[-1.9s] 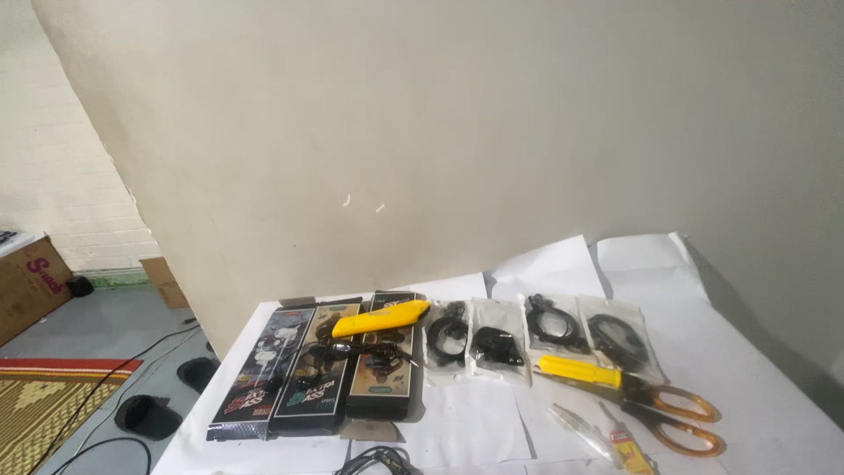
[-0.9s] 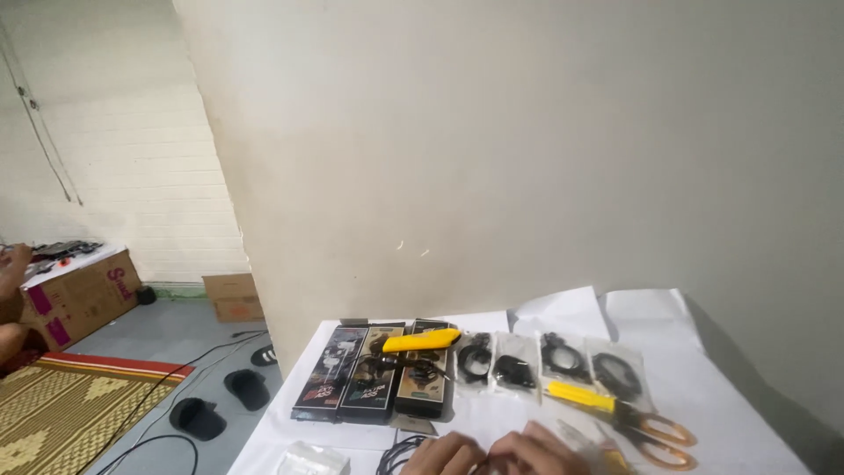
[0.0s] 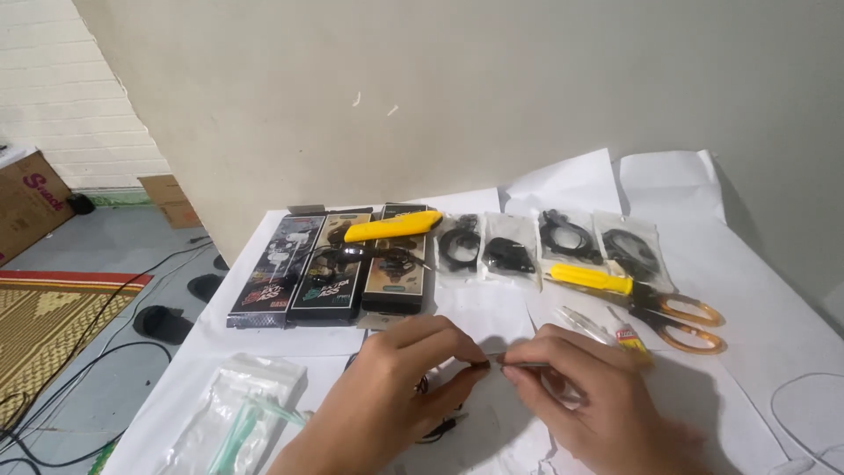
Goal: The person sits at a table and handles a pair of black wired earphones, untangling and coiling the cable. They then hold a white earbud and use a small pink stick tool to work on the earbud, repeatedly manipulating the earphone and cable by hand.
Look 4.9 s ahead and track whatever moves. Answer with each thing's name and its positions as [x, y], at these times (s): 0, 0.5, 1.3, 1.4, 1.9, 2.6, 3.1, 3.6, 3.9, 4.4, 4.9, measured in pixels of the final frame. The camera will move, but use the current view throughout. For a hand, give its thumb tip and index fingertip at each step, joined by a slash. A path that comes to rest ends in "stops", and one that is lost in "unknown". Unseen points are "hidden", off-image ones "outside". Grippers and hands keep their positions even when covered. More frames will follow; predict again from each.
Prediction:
black wired earphones: [433, 425] [421, 380] [414, 386] [415, 388] [422, 390] [367, 356] [375, 364] [427, 389] [434, 391] [432, 391] [426, 391]
thin mint-green cleaning swab: [518, 362] [508, 365] [500, 377] [501, 377] [526, 372] [511, 392] [500, 379] [509, 372] [511, 382] [521, 383] [532, 383]
left hand: [474, 380]/[482, 368] [483, 388]/[481, 371] [485, 376]/[468, 378] [483, 377]/[467, 380] [485, 383]/[474, 383] [504, 391]/[484, 399] [480, 365]/[474, 372] [498, 387]/[491, 370] [502, 394]/[488, 381] [517, 402]/[487, 393] [501, 382]/[483, 385]
right hand: [512, 380]/[509, 370] [513, 376]/[516, 379] [514, 372]/[521, 385] [521, 369]/[524, 391] [508, 380]/[514, 378] [525, 382]/[546, 407] [510, 389]/[510, 378] [514, 385]/[517, 375] [521, 383]/[529, 391] [524, 378]/[539, 412] [509, 395]/[525, 397]

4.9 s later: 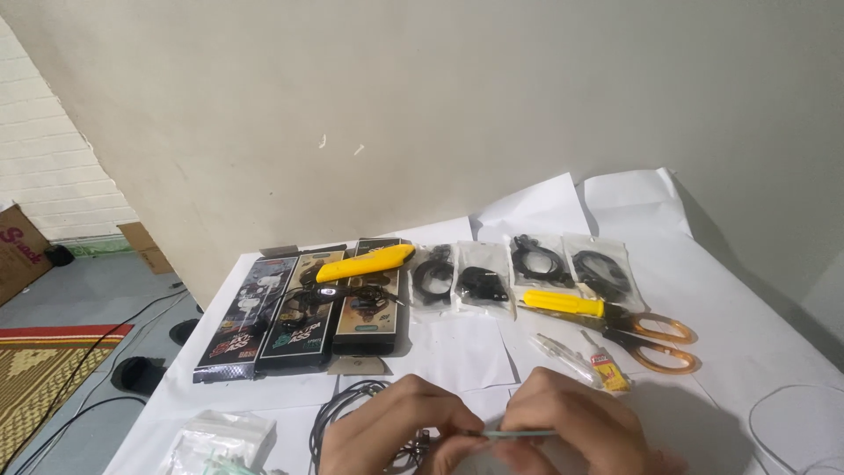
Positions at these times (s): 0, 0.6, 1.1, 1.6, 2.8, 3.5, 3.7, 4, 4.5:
black wired earphones: [409, 451] [350, 403] [407, 445] [401, 447] [385, 434] [387, 428] [393, 430] [398, 430] [366, 411]
thin mint-green cleaning swab: [518, 434] [490, 430] [486, 419] [485, 407] [484, 397] [486, 418] [483, 407] [490, 417] [497, 419]
left hand: [485, 435]/[467, 440] [477, 429]/[468, 436] [474, 423]/[459, 431] [459, 414]/[447, 420] [450, 408]/[438, 411] [454, 418]/[443, 421] [463, 425]/[445, 426] [463, 413]/[448, 422] [455, 442]/[462, 443]
right hand: [496, 449]/[512, 450] [506, 435]/[527, 460] [503, 421]/[511, 428] [505, 419]/[503, 408] [519, 388]/[515, 412] [522, 409]/[523, 440] [506, 399]/[516, 432] [524, 402]/[520, 436] [506, 438]/[511, 450]

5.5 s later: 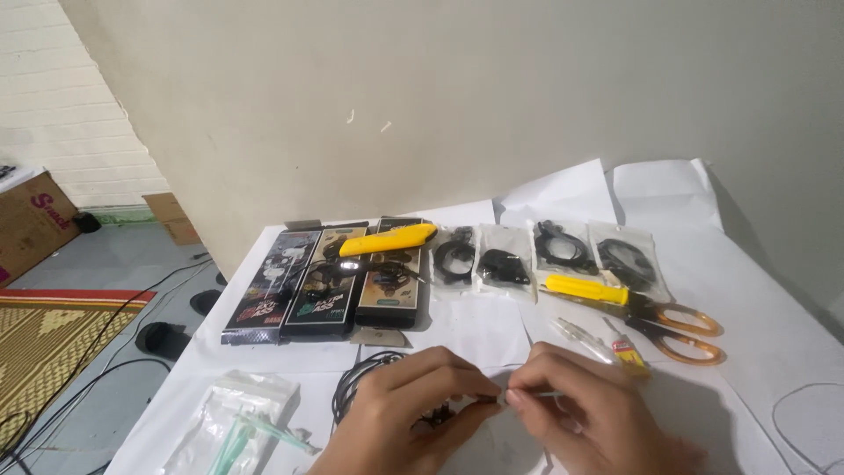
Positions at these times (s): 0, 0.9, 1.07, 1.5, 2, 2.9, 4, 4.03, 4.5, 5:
black wired earphones: [429, 416] [422, 411] [421, 411] [413, 410] [420, 407] [427, 406] [410, 383] [410, 381] [368, 363] [366, 363]
thin mint-green cleaning swab: [530, 395] [508, 394] [508, 397] [531, 380] [534, 381] [503, 388] [540, 370] [540, 370] hidden hidden
left hand: [489, 417]/[489, 408] [491, 410]/[485, 402] [493, 412]/[482, 404] [491, 400]/[483, 397] [487, 401]/[485, 393] [483, 412]/[480, 397] [466, 374]/[446, 357] [466, 372]/[443, 355] [464, 391]/[469, 385] [469, 395]/[476, 377]
right hand: [512, 407]/[512, 415] [518, 393]/[528, 422] [519, 393]/[530, 421] [515, 399]/[516, 389] [516, 401]/[519, 387] [517, 391]/[523, 410] [514, 379]/[518, 366] [513, 380]/[521, 364] [523, 393]/[522, 393] [524, 394]/[524, 398]

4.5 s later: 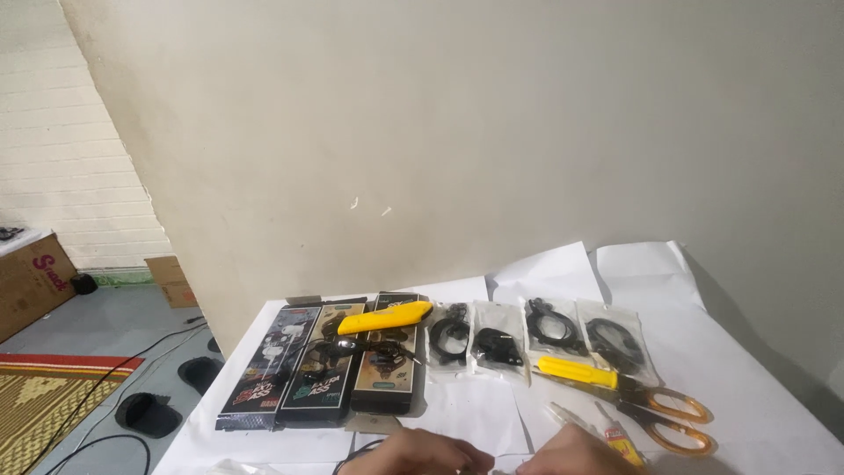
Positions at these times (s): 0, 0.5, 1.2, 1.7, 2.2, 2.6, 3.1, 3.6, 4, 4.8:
black wired earphones: [363, 453] [361, 453] [360, 455] outside outside [362, 469] outside outside outside [357, 466]
thin mint-green cleaning swab: hidden hidden [511, 474] outside outside outside outside outside outside outside
left hand: outside outside/[473, 470] [461, 465]/[468, 466] outside outside outside outside outside outside outside

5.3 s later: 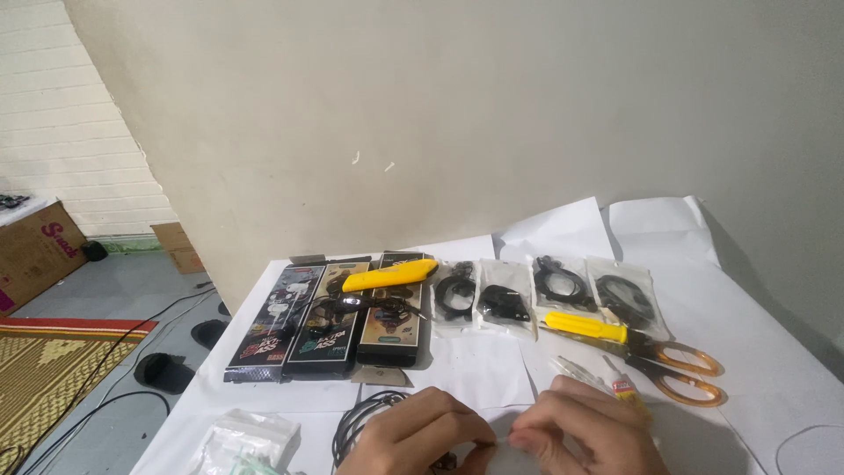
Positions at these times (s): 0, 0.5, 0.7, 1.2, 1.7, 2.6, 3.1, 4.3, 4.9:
black wired earphones: [364, 416] [363, 412] [362, 411] [355, 408] [408, 433] [370, 413] [427, 455] [419, 458] [349, 427]
thin mint-green cleaning swab: [504, 442] [501, 435] [503, 437] [493, 425] [494, 398] [522, 424] [510, 431] [508, 431] [501, 432]
left hand: [488, 447]/[482, 452] [484, 443]/[478, 446] [481, 440]/[478, 446] [469, 426]/[466, 436] [452, 416]/[455, 412] [489, 437]/[482, 440] [499, 458]/[491, 433] [488, 448]/[486, 440] [476, 429]/[469, 440]
right hand: [508, 435]/[523, 446] [510, 430]/[519, 440] [511, 427]/[534, 455] [508, 419]/[528, 440] [535, 402]/[529, 388] [525, 421]/[540, 409] [521, 443]/[527, 435] [521, 439]/[519, 436] [508, 443]/[509, 436]

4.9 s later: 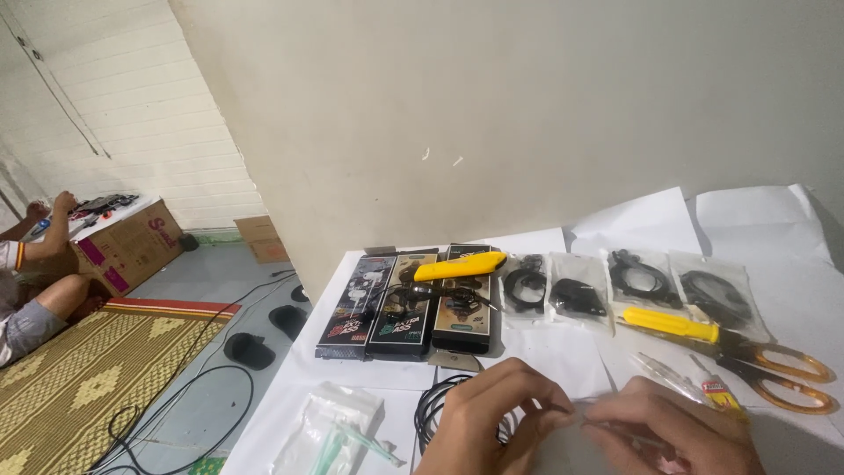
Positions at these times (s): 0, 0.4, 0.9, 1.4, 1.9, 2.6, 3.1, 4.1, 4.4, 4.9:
black wired earphones: [442, 402] [438, 404] [437, 405] [436, 403] [437, 402] [435, 402] [434, 401] [504, 435] [511, 433] [513, 425]
thin mint-green cleaning swab: [585, 422] hidden hidden hidden hidden hidden hidden [593, 411] [595, 421] [612, 413]
left hand: [565, 414]/[559, 423] [566, 418]/[561, 425] [562, 414]/[559, 419] [564, 415]/[558, 425] [564, 415]/[560, 423] [560, 410]/[559, 420] [560, 410]/[558, 422] [569, 422]/[568, 426] [578, 427]/[575, 426] [579, 420]/[582, 415]
right hand: [593, 434]/[594, 427] [602, 431]/[597, 445] [610, 425]/[608, 433] [620, 417]/[612, 438] [619, 418]/[614, 438] [614, 419]/[611, 438] [617, 413]/[613, 445] [607, 422]/[608, 456] [613, 441]/[613, 439] [608, 433]/[614, 422]

